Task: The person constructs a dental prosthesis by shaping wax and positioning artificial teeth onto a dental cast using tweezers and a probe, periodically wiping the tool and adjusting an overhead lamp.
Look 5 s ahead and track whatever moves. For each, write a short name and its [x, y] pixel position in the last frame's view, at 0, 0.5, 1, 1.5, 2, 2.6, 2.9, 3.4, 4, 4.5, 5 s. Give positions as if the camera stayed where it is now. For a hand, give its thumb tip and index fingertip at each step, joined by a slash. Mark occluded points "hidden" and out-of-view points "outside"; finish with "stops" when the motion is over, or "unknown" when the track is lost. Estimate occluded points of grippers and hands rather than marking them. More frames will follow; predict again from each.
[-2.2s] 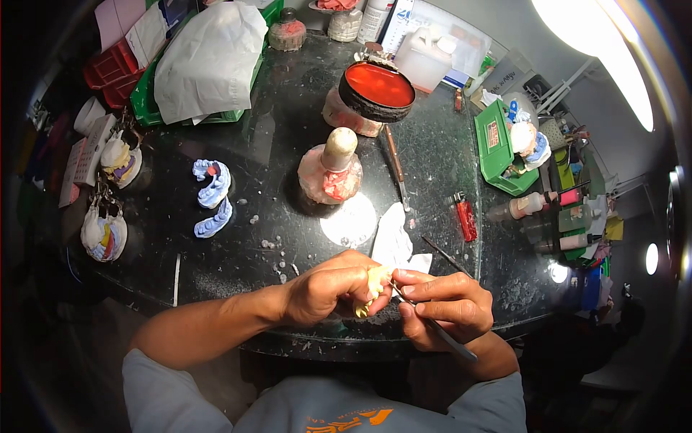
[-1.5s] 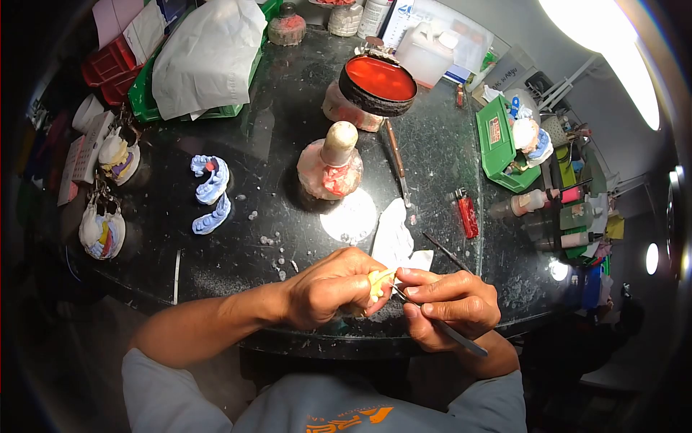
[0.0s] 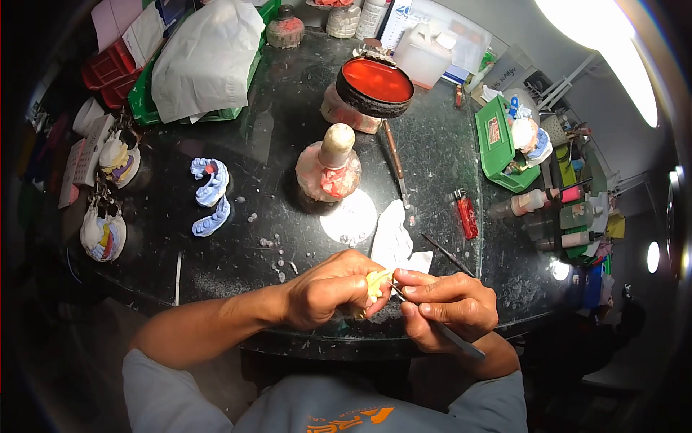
yellow dental cast with pink wax: [375, 285] [375, 284] [374, 284] [375, 267] [356, 248] [376, 263] [371, 268] [374, 273] hidden hidden hidden
steel scalpel: [438, 325] [439, 324] [439, 323] [462, 289] [418, 265] [416, 271] [420, 269] [422, 269] [453, 246] [461, 240] [464, 241]
left hand: [368, 296]/[362, 314] [369, 294]/[363, 314] [367, 294]/[363, 313] [378, 293]/[368, 302] [370, 264]/[365, 237] [390, 270]/[375, 253] [388, 269]/[376, 254] [386, 278]/[373, 260] [381, 282]/[377, 261] [377, 285]/[375, 266] [376, 290]/[371, 272]
right hand: [401, 307]/[421, 307] [400, 305]/[422, 305] [401, 304]/[420, 305] [434, 258]/[445, 257] [407, 251]/[415, 242] [405, 254]/[413, 248] [412, 249]/[417, 244] [410, 246]/[413, 241] [441, 222]/[438, 216] [447, 213]/[444, 213] [452, 215]/[448, 213]

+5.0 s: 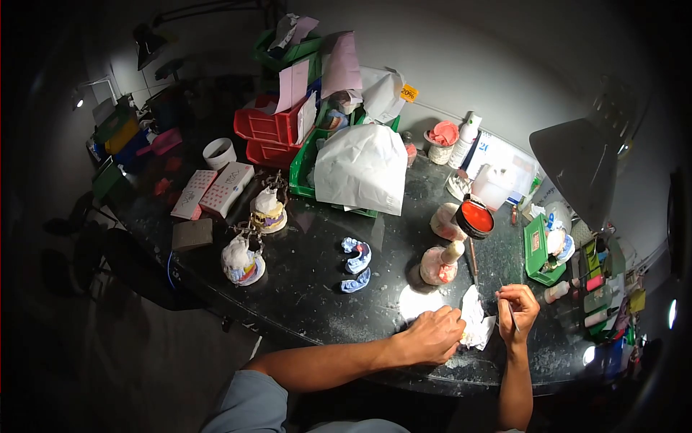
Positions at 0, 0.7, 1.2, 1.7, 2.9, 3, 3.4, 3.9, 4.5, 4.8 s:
yellow dental cast with pink wax: hidden [459, 336] [454, 335] [471, 329] [457, 324] [457, 326] [455, 324] [459, 319] stops
steel scalpel: [510, 313] [501, 326] [509, 315] [506, 318] [511, 318] [512, 318] [507, 320] [506, 329] [499, 340] [500, 338]
left hand: [454, 343]/[453, 330] [458, 350]/[457, 327] [451, 343]/[459, 328] [465, 330]/[486, 323] [457, 325]/[461, 314] [460, 326]/[462, 316] [456, 325]/[460, 313] [466, 325]/[461, 314] [467, 325]/[463, 317] [464, 322]/[469, 306]
right hand: [504, 297]/[502, 295] [495, 310]/[494, 306] [507, 300]/[505, 299] [506, 305]/[506, 302] [504, 304]/[511, 300] [504, 303]/[509, 300] [496, 306]/[501, 300] [491, 317]/[499, 310] [482, 328]/[489, 323] [482, 327]/[488, 320]

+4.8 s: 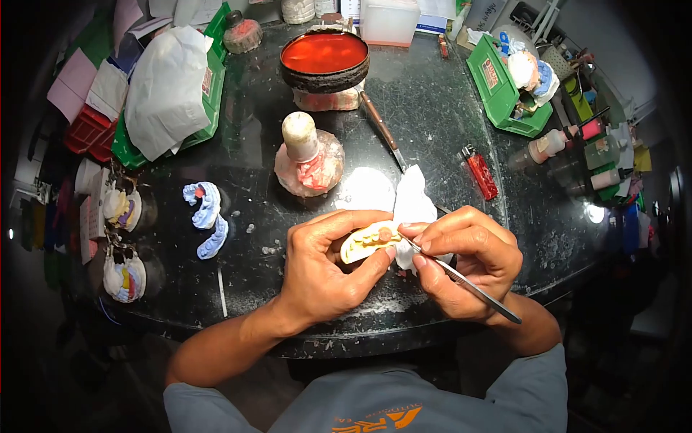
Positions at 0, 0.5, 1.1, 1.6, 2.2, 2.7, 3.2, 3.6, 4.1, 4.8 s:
yellow dental cast with pink wax: [370, 240] [367, 253] [365, 263] stops
steel scalpel: [460, 278] [452, 291] [451, 299] stops
left hand: [388, 249]/[388, 217] [382, 255]/[387, 238] [381, 272]/[388, 261] [384, 273]/[389, 260] [383, 270]/[386, 263] [380, 276]/[384, 268] stops
right hand: [419, 259]/[425, 248] [410, 266]/[420, 266] [404, 281]/[414, 276] [403, 284]/[414, 282] stops

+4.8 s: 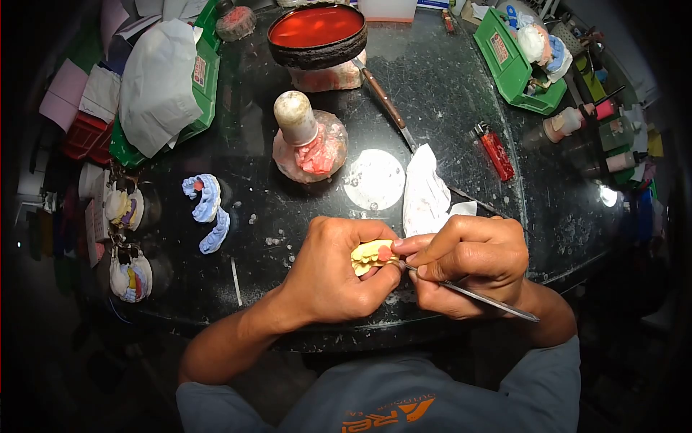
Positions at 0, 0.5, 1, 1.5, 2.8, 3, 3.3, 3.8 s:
yellow dental cast with pink wax: [373, 255] [373, 256] [369, 258] [369, 258] [371, 244] [370, 241] [393, 236] [399, 229]
steel scalpel: [469, 292] [468, 293] [470, 291] [469, 294] [495, 273] [489, 261] [489, 255] [484, 268]
left hand: [391, 266]/[394, 259] [390, 265]/[395, 258] [395, 276]/[395, 266] [394, 276]/[397, 268] [411, 264]/[402, 243] [399, 252]/[406, 230] [394, 238]/[406, 191] [403, 247]/[406, 202]
right hand: [411, 276]/[425, 276] [412, 275]/[427, 276] [417, 279]/[428, 276] [412, 282]/[423, 277] [448, 264]/[466, 264] [442, 255]/[456, 251] [436, 239]/[450, 237] [431, 249]/[451, 249]

